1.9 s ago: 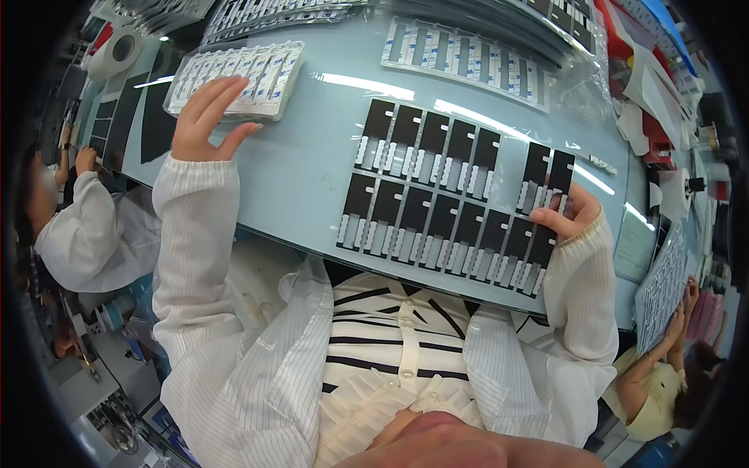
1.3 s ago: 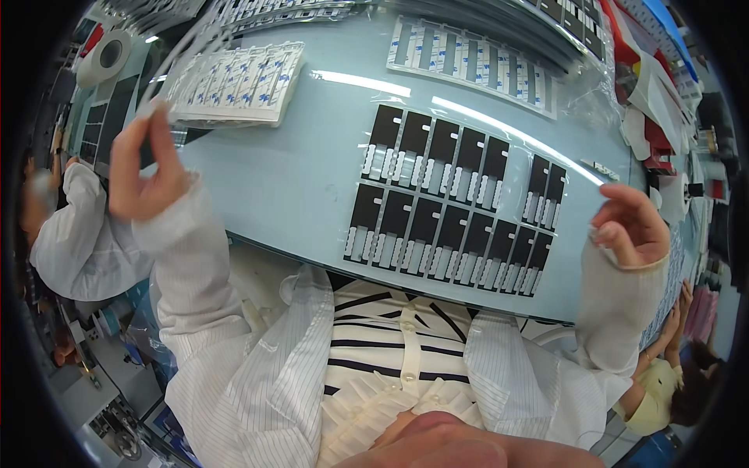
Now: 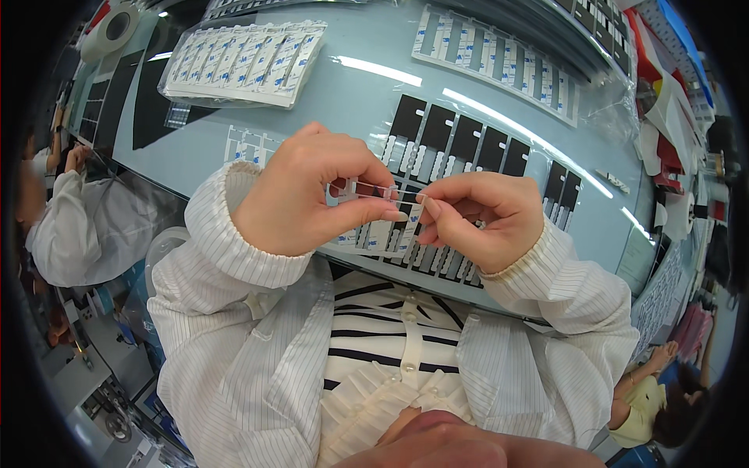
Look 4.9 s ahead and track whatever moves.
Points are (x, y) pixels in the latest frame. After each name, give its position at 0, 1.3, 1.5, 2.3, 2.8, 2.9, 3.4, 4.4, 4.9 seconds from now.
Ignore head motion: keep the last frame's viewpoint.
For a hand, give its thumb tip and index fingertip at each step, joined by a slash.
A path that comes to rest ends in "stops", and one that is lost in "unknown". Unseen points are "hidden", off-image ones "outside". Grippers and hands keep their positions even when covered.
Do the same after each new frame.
backing sheet of white 3M adhesive frames: (365, 227) (347, 230) (346, 225) (336, 197) (334, 219) (339, 224) (356, 234) (362, 237) (364, 236)
white 3M adhesive frame: hidden (396, 229) (394, 221) (385, 320) (433, 145) (419, 143) (411, 147) stops
left hand: (390, 218)/(379, 200) (374, 222)/(368, 200) (376, 219)/(370, 197) (355, 186)/(372, 160) (351, 199)/(350, 197) (353, 205)/(344, 198) (351, 234)/(340, 208) (353, 241)/(334, 212) (354, 236)/(333, 209)
right hand: (433, 208)/(422, 201) (425, 219)/(410, 198) (428, 215)/(419, 197) (420, 329)/(404, 326) (464, 128)/(457, 120) (446, 124)/(440, 119) (433, 135)/(429, 127) stops

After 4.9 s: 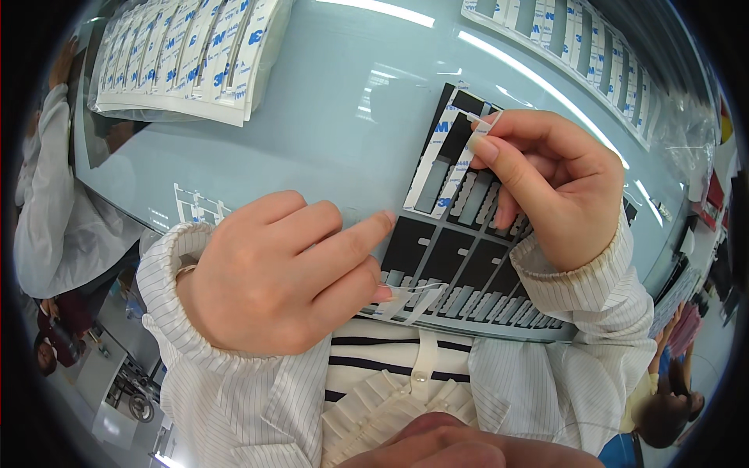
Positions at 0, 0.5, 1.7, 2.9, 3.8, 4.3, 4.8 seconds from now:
backing sheet of white 3M adhesive frames: (384, 301) (385, 303) (389, 301) (388, 303) (379, 301) (384, 300) (401, 307)
left hand: (370, 293)/(340, 269) (377, 292)/(333, 273) (380, 287)/(347, 271) (378, 287)/(356, 265) (375, 279)/(373, 257) (381, 274)/(359, 265) (394, 280)/(374, 264)
right hand: (485, 148)/(479, 131) (484, 147)/(477, 128) (485, 160)/(487, 131) (480, 139)/(491, 124) (436, 244)/(435, 135) (453, 202)/(453, 69) (482, 299)/(484, 256)

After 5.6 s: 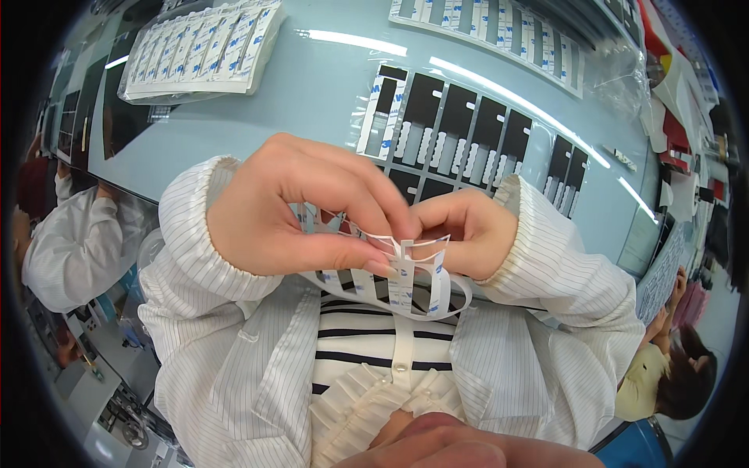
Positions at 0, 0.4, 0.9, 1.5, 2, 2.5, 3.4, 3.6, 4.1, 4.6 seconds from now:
backing sheet of white 3M adhesive frames: (377, 275) (354, 244) (362, 212) (362, 211) (388, 245) (387, 240) (390, 241) (391, 242) (395, 243) (398, 243)
white 3M adhesive frame: (424, 277) (410, 239) (425, 239) (481, 214) (428, 128) stops
left hand: (374, 263)/(377, 243) (366, 236)/(365, 220) (346, 169)/(322, 166) (349, 167)/(320, 167) (363, 233)/(346, 204) (366, 232)/(340, 204) (370, 235)/(334, 205) (371, 235)/(334, 207) (369, 233)/(335, 207) (364, 230)/(331, 204)
right hand: (400, 252)/(392, 252) (440, 238)/(432, 215) (456, 252)/(447, 242) (511, 207)/(512, 181) (458, 111)/(451, 104) (454, 116)/(450, 108) stops

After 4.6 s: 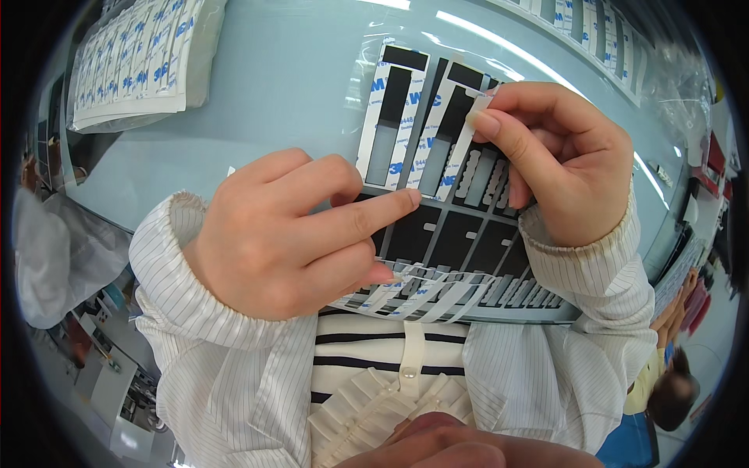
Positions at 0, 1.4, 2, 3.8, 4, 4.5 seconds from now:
backing sheet of white 3M adhesive frames: (410, 292) (409, 297) (408, 296) (401, 289) (401, 293) (440, 287)
white 3M adhesive frame: (447, 140) (449, 137) (445, 135) (452, 128) (452, 133) (461, 147)
left hand: (368, 270)/(325, 248) (397, 266)/(336, 255) (392, 262)/(334, 250) (403, 240)/(399, 211) (404, 236)/(403, 212) (443, 275)/(428, 249)
right hand: (487, 121)/(483, 103) (486, 129)/(492, 107) (479, 118)/(483, 105) (441, 196)/(441, 105) (445, 224)/(442, 138) (531, 250)/(518, 237)

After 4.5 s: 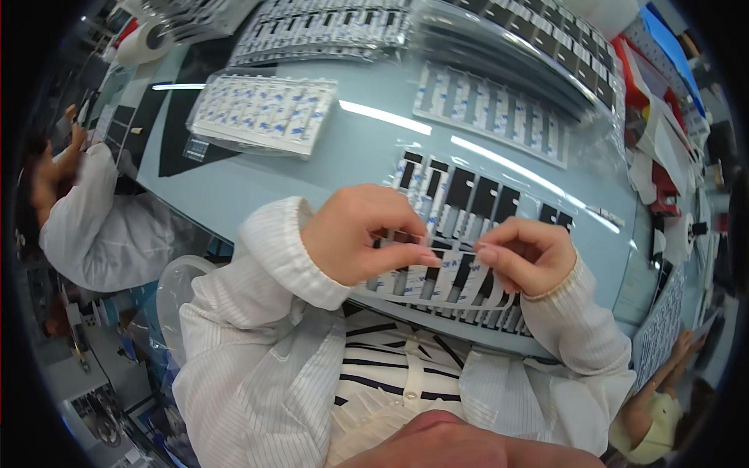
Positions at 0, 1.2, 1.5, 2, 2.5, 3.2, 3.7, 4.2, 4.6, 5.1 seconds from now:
backing sheet of white 3M adhesive frames: (427, 276) (420, 286) (420, 272) (428, 256) (436, 301) stops
white 3M adhesive frame: hidden (469, 277) (470, 283) (445, 362) (471, 211) (460, 208) (460, 205) stops
left hand: (428, 259)/(419, 245) (425, 278)/(423, 265) (410, 252)/(394, 243) (412, 219)/(379, 207) (415, 277)/(404, 262) (405, 281)/(398, 264) (403, 282)/(395, 265) (403, 281)/(393, 263) (406, 281)/(392, 264) (410, 281)/(390, 266)
right hand: (483, 253)/(476, 250) (479, 296)/(479, 276) (496, 303)/(489, 290) (478, 368)/(473, 370) (491, 200)/(488, 192) (481, 205)/(480, 198) unknown

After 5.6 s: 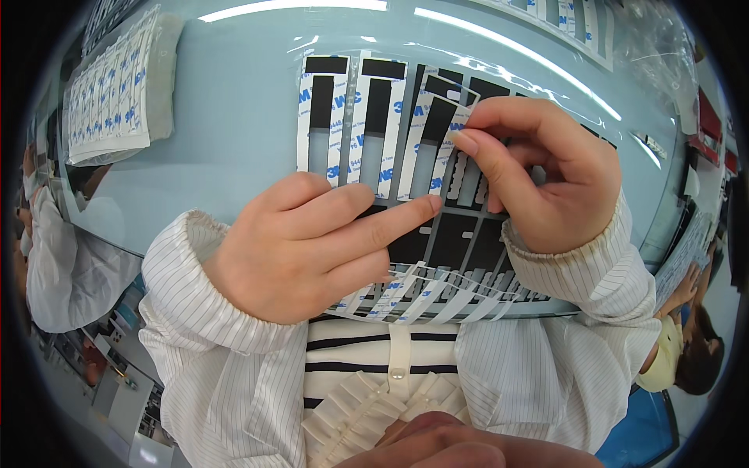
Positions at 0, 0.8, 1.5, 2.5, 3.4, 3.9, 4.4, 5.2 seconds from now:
backing sheet of white 3M adhesive frames: (412, 295) (415, 296) (415, 300) (405, 292) (437, 288) (444, 336) (415, 312) (403, 230)
white 3M adhesive frame: (432, 143) (430, 139) (425, 138) (418, 129) stops
white 3M adhesive frame: hidden hidden hidden hidden hidden (473, 339) (468, 304) (545, 384)
left hand: (378, 260)/(333, 261) (372, 262)/(337, 263) (354, 264)/(359, 243) (361, 255)/(335, 252) (414, 281)/(406, 260) (431, 333)/(431, 316) (422, 313)/(422, 279) (394, 204)/(335, 200)
right hand: (477, 139)/(475, 117) (467, 119)/(471, 105) (472, 183)/(468, 112) (417, 167)/(412, 58) (514, 280)/(509, 270) (457, 307)/(446, 300) (498, 297)/(495, 280) (584, 366)/(600, 358)

